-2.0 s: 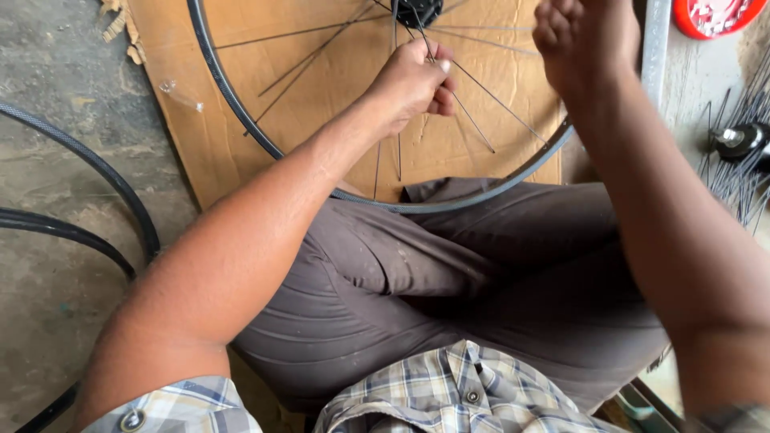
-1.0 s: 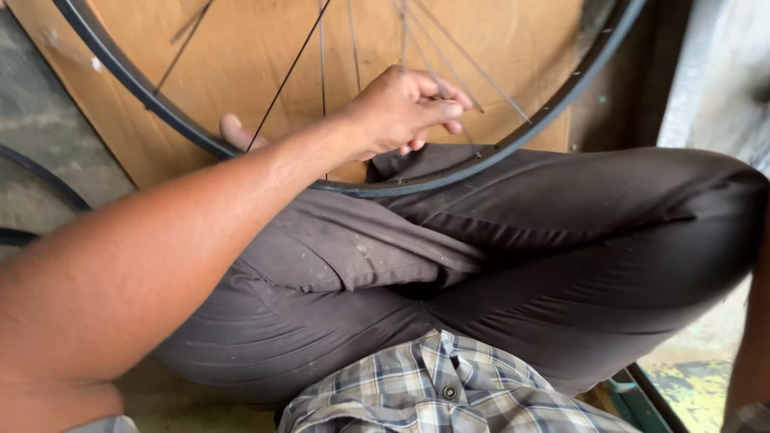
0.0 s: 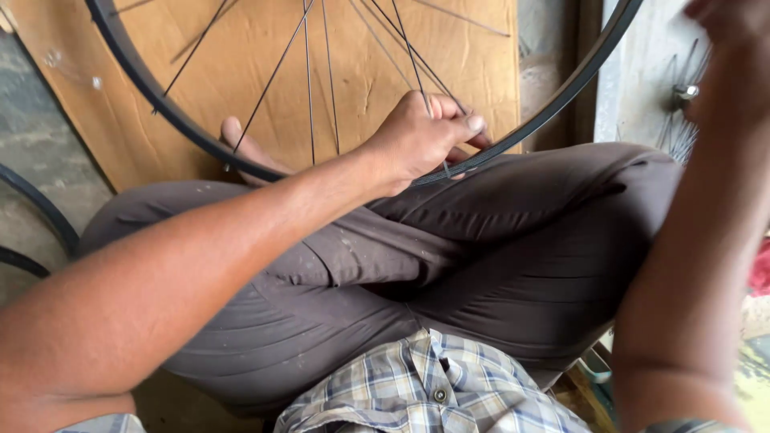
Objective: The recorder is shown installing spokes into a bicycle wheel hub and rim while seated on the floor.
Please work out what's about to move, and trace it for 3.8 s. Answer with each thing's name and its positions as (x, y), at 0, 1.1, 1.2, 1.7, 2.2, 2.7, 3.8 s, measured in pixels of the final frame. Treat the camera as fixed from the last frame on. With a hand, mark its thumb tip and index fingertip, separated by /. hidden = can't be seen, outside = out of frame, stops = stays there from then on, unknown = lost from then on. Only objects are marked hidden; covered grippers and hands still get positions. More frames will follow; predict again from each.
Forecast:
black spoked bicycle wheel: (359, 48) (344, 84) (343, 83) (350, 46) (348, 27) (366, 2) outside
left hand: (480, 117)/(482, 135) (516, 95)/(518, 98) (514, 95)/(517, 96) (509, 92)/(508, 84) (513, 92)/(510, 86) (525, 110)/(501, 87) (521, 114)/(500, 81)

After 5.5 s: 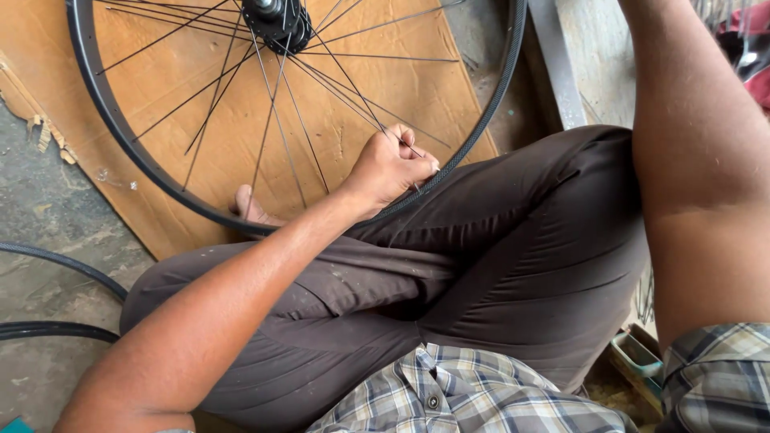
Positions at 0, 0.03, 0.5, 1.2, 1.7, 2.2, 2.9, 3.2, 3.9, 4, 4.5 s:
black spoked bicycle wheel: (292, 66) (293, 67) (294, 67) (290, 69) (315, 75) (340, 98) (320, 114) (322, 106) (329, 104) (328, 103) (329, 110)
left hand: (432, 161)/(414, 146) (433, 161)/(415, 145) (433, 160)/(415, 145) (440, 149)/(415, 131) (413, 157)/(412, 159) (452, 127)/(452, 138) (452, 133)/(453, 143) (461, 143)/(454, 142) (479, 152)/(472, 152) (483, 147)/(470, 153) (474, 154)/(461, 163)

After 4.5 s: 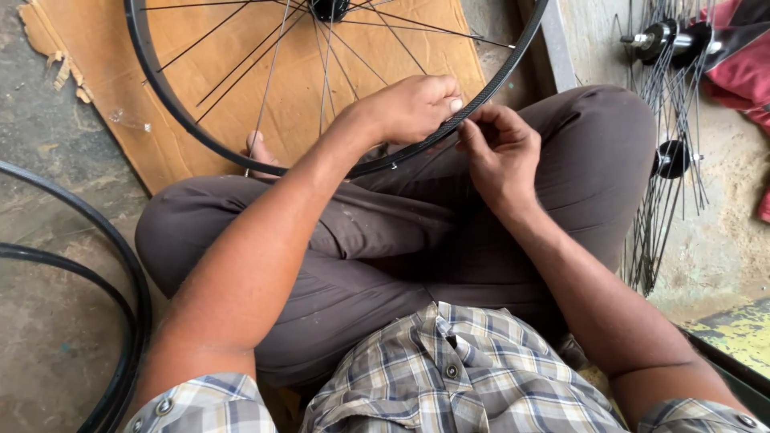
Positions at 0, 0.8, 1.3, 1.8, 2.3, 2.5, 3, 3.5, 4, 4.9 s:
black spoked bicycle wheel: (331, 46) (332, 45) (328, 47) (330, 43) (325, 42) (324, 43) (323, 45) (325, 41) (309, 31) (302, 65)
left hand: (465, 96)/(452, 110) (459, 104)/(459, 108) (454, 101)/(455, 112) (463, 94)/(451, 118) (460, 95)/(446, 118) (459, 98)/(446, 116) (459, 100)/(445, 120) (465, 111)/(452, 112) (352, 150)/(347, 145) (299, 99)/(308, 103)
right hand: (462, 120)/(465, 116) (459, 119)/(463, 116) (457, 120)/(461, 118) (454, 124)/(458, 120) (453, 125)/(458, 122) (452, 126)/(457, 124) (452, 126)/(456, 127) (470, 120)/(475, 114) (414, 127)/(398, 112) (370, 25)/(373, 24)

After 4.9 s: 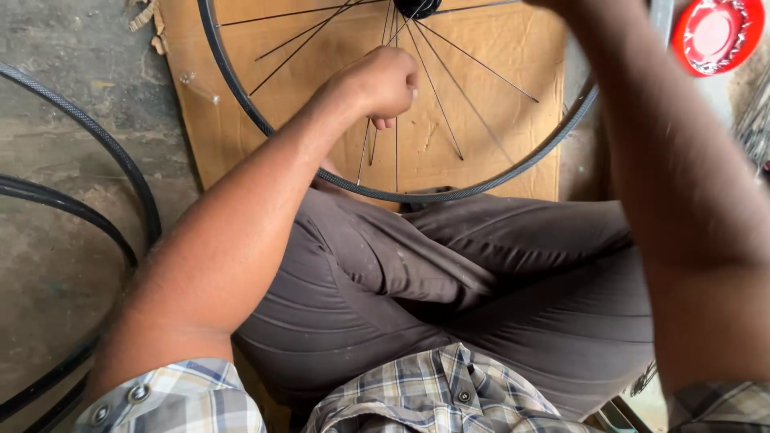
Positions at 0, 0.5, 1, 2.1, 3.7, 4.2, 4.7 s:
black spoked bicycle wheel: (409, 51) (400, 48) (408, 40) (405, 49) (356, 104) (352, 85) (387, 68)
left hand: (400, 85)/(405, 92) (418, 96)/(417, 100) (427, 83)/(425, 91) (422, 42)/(431, 40) (437, 144)/(442, 151) (458, 155)/(464, 164) (514, 127)/(516, 144)

